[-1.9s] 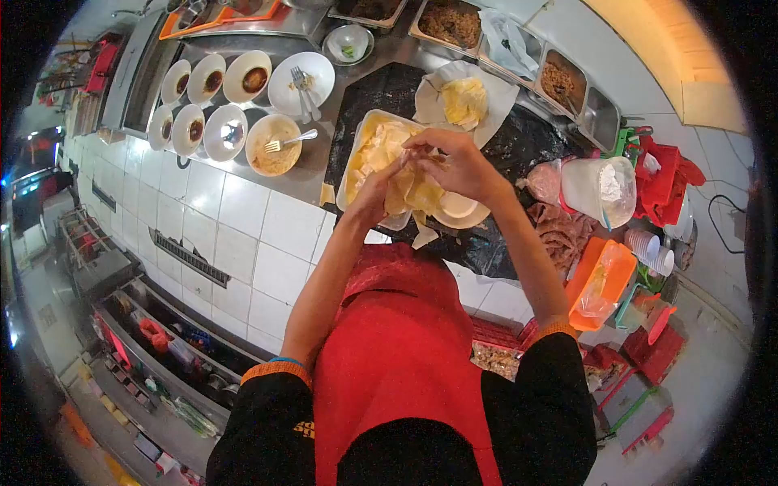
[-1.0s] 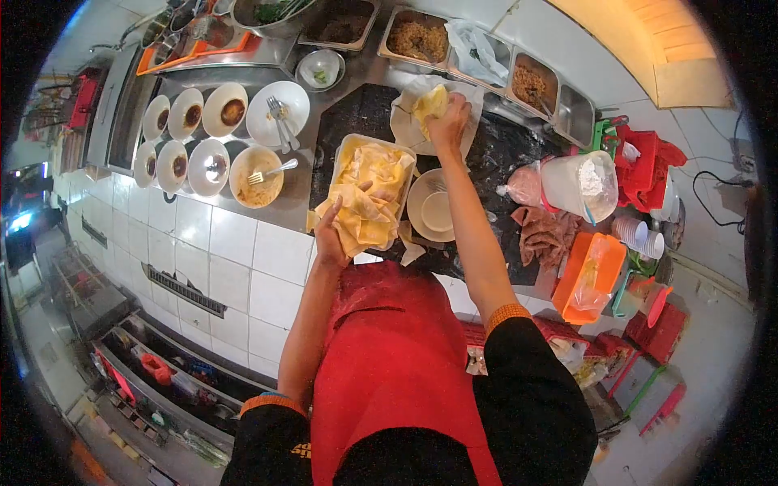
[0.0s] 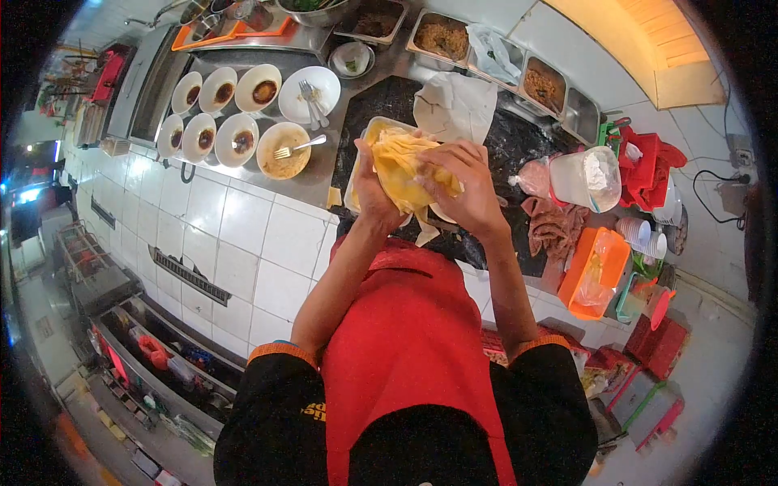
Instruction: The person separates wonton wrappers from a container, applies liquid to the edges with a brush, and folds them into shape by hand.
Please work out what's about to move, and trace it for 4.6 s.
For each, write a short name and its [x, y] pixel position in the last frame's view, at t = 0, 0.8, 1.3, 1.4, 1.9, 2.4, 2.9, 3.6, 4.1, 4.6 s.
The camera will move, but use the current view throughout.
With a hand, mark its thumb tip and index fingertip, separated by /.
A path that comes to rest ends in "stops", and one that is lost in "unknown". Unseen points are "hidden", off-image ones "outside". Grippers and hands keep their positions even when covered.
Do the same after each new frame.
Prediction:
stack of yellow wonton wrappers: [401, 170] [404, 172] [402, 172] [403, 173] [410, 174] [420, 195] [422, 196] [416, 199] [410, 195] [415, 190]
left hand: [354, 140]/[417, 131] [356, 147]/[406, 133] [349, 156]/[393, 135] [352, 158]/[392, 136] [361, 155]/[398, 135] [388, 159]/[432, 158] [422, 177]/[433, 172] [424, 178]/[421, 169] [425, 187]/[420, 175] [435, 189]/[429, 174]
right hand: [426, 177]/[427, 159] [419, 189]/[425, 174] [431, 183]/[436, 176] [434, 184]/[440, 178] [431, 189]/[441, 181] [454, 182]/[468, 175] [453, 178]/[469, 166] [450, 189]/[461, 168] [454, 219]/[462, 200] [441, 203]/[444, 173]

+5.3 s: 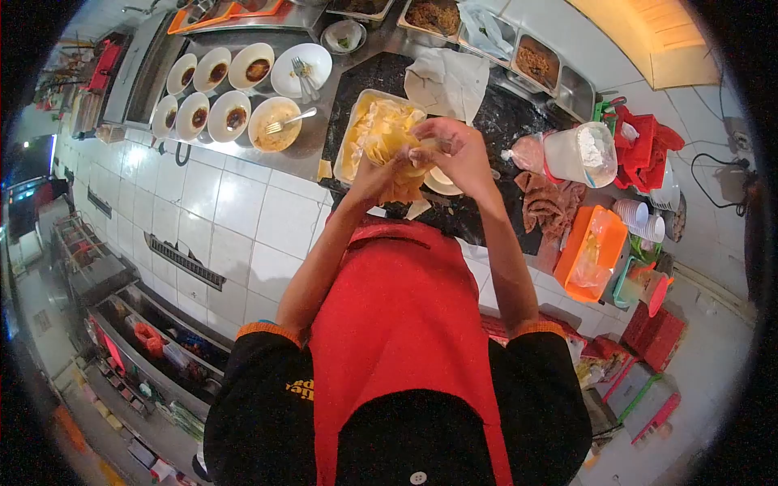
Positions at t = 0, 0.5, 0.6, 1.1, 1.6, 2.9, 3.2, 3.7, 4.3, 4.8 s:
stack of yellow wonton wrappers: [396, 168] [334, 198] [324, 202] [326, 182] [341, 172] [361, 177] [358, 180] [358, 182] [361, 179] [356, 189]
left hand: [407, 150]/[402, 136] [324, 171]/[340, 166] [308, 176]/[326, 171] [292, 164]/[320, 143] [315, 152]/[342, 133] [371, 171]/[366, 155] [372, 167]/[368, 152] [375, 166]/[367, 149] [360, 157]/[364, 148] [355, 163]/[356, 155]
right hand: [423, 143]/[423, 126] [426, 129]/[428, 121] [424, 128]/[426, 120] [394, 131]/[397, 120] [355, 165]/[357, 152] [385, 157]/[387, 143] [377, 174]/[382, 148] [381, 185]/[371, 152] [395, 164]/[396, 144] [389, 158]/[390, 146]

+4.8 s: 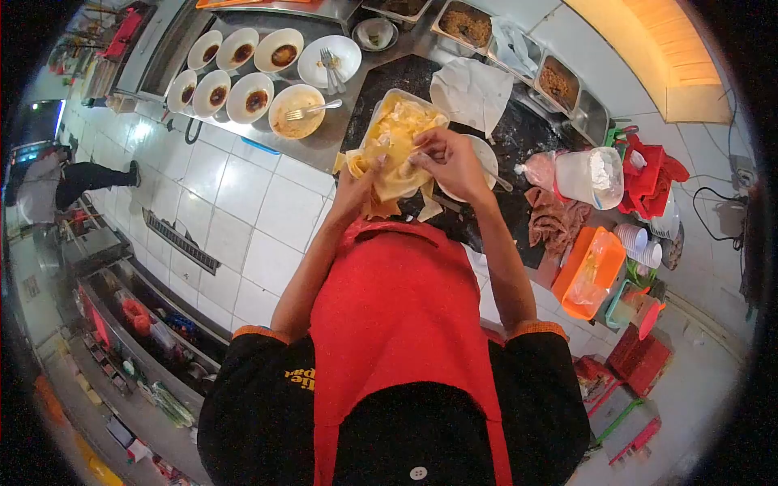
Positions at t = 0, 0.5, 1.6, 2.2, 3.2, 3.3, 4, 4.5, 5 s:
stack of yellow wonton wrappers: [377, 185] [342, 188] [404, 173] [415, 182] [415, 177] [418, 180] [417, 186] [387, 197] [336, 194]
left hand: [381, 158]/[380, 152] [319, 161]/[335, 147] [386, 138]/[410, 128] [417, 160]/[419, 147] [429, 164]/[425, 152] [435, 166]/[430, 156] [422, 159]/[425, 155] [392, 168]/[393, 160] [309, 162]/[329, 156]
right hand: [416, 159]/[417, 146] [416, 145]/[418, 135] [421, 178]/[425, 167] [444, 172]/[452, 156] [459, 191]/[468, 168] [449, 194]/[457, 166] [451, 170]/[457, 153] [431, 165]/[435, 155] [405, 156]/[411, 147]

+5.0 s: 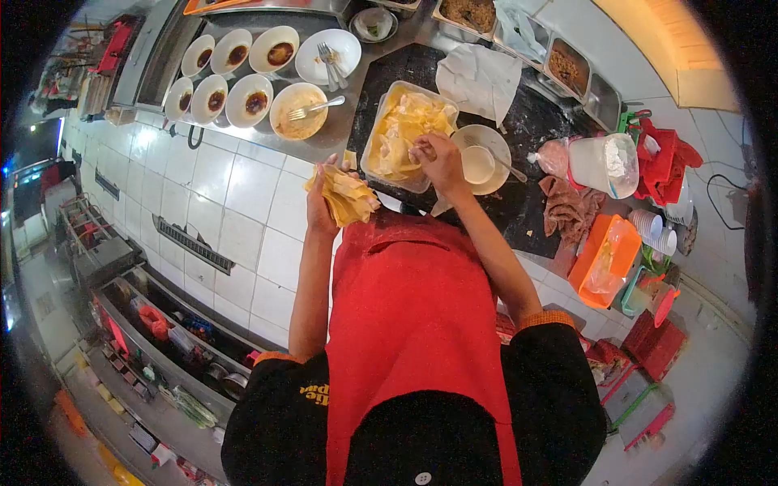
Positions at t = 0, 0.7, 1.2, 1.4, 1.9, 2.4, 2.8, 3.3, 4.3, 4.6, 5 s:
stack of yellow wonton wrappers: [345, 197] [372, 206] [354, 213] [373, 204] [421, 199] [434, 188] [446, 184] [452, 186] [464, 196] [460, 193] [459, 193]
left hand: [315, 166]/[335, 158] [348, 177]/[369, 167] [327, 186]/[346, 173] [352, 177]/[370, 165] [412, 173]/[429, 164] [421, 157]/[444, 152] [429, 154]/[451, 148] [437, 155]/[457, 152] [460, 172]/[465, 166] [465, 182]/[461, 167] [471, 180]/[465, 161]
right hand: [415, 151]/[420, 142] [386, 156]/[395, 125] [454, 125]/[476, 109] [456, 151]/[469, 131] [437, 201]/[444, 183] [458, 191]/[465, 173] [461, 193]/[468, 181] [469, 181]/[474, 168] [490, 176]/[489, 153] [493, 188]/[493, 163] [488, 186]/[497, 163]

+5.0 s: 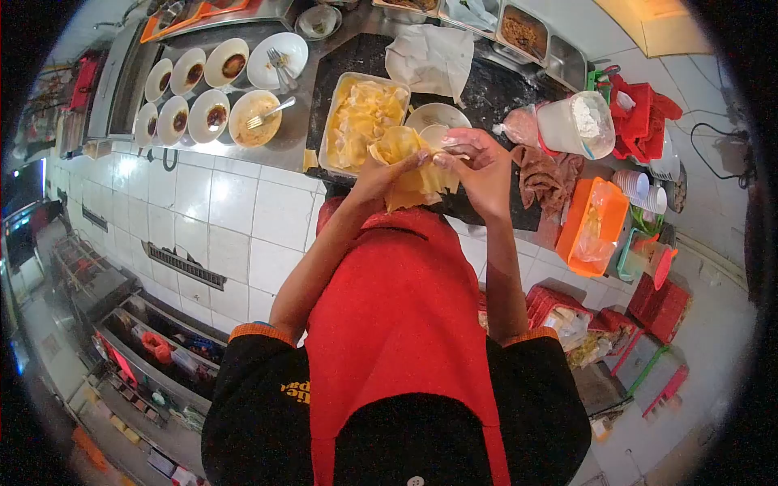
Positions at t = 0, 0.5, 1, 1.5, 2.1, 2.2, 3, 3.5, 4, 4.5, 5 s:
stack of yellow wonton wrappers: [411, 173] [406, 171] [401, 174] [391, 184] [318, 200] [311, 202] [331, 174] [363, 163] [382, 162] [396, 167] [386, 165]
left hand: [422, 158]/[416, 140] [420, 155]/[416, 140] [413, 153]/[408, 142] [396, 159]/[395, 147] [288, 170]/[309, 160] [279, 173]/[299, 164] [299, 153]/[321, 135] [336, 131]/[365, 119] [353, 127]/[386, 123] [402, 148]/[397, 138] [395, 145]/[388, 136]
right hand: [439, 161]/[446, 135] [435, 160]/[429, 135] [427, 173]/[431, 145] [414, 157]/[414, 138] [378, 99]/[377, 87] [371, 88]/[370, 77] [363, 127]/[363, 114] [386, 154]/[385, 143] [400, 162]/[398, 148] [438, 146]/[440, 136] [433, 161]/[436, 137]

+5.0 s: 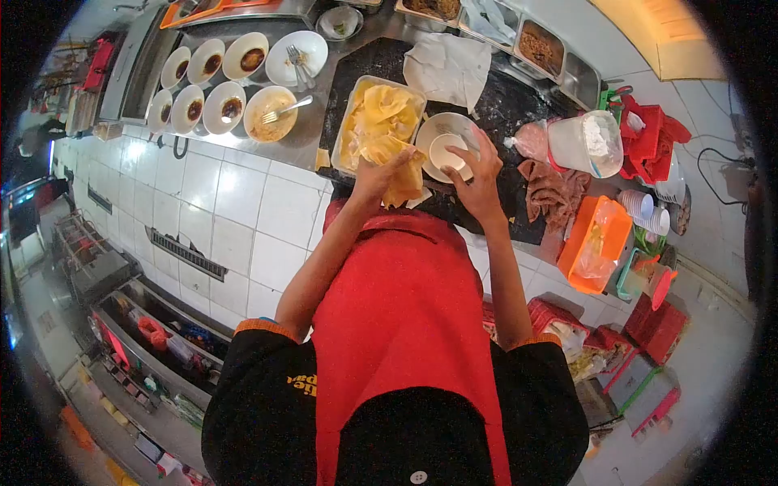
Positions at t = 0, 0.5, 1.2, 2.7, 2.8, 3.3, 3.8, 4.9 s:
stack of yellow wonton wrappers: [399, 170] [397, 171] [384, 179] [361, 160] [365, 164] [378, 165] stops
left hand: [409, 152]/[402, 142] [418, 160]/[412, 146] [395, 157]/[387, 143] [332, 131]/[365, 122] [335, 132]/[371, 124] [352, 136]/[382, 132] [379, 148]/[380, 135] [377, 147]/[374, 133]
right hand: [444, 170]/[449, 147] [427, 170]/[425, 148] [411, 162]/[405, 146] [380, 162]/[381, 149] [381, 162]/[383, 146] [400, 155]/[400, 137] [391, 160]/[399, 138] [402, 162]/[401, 133]

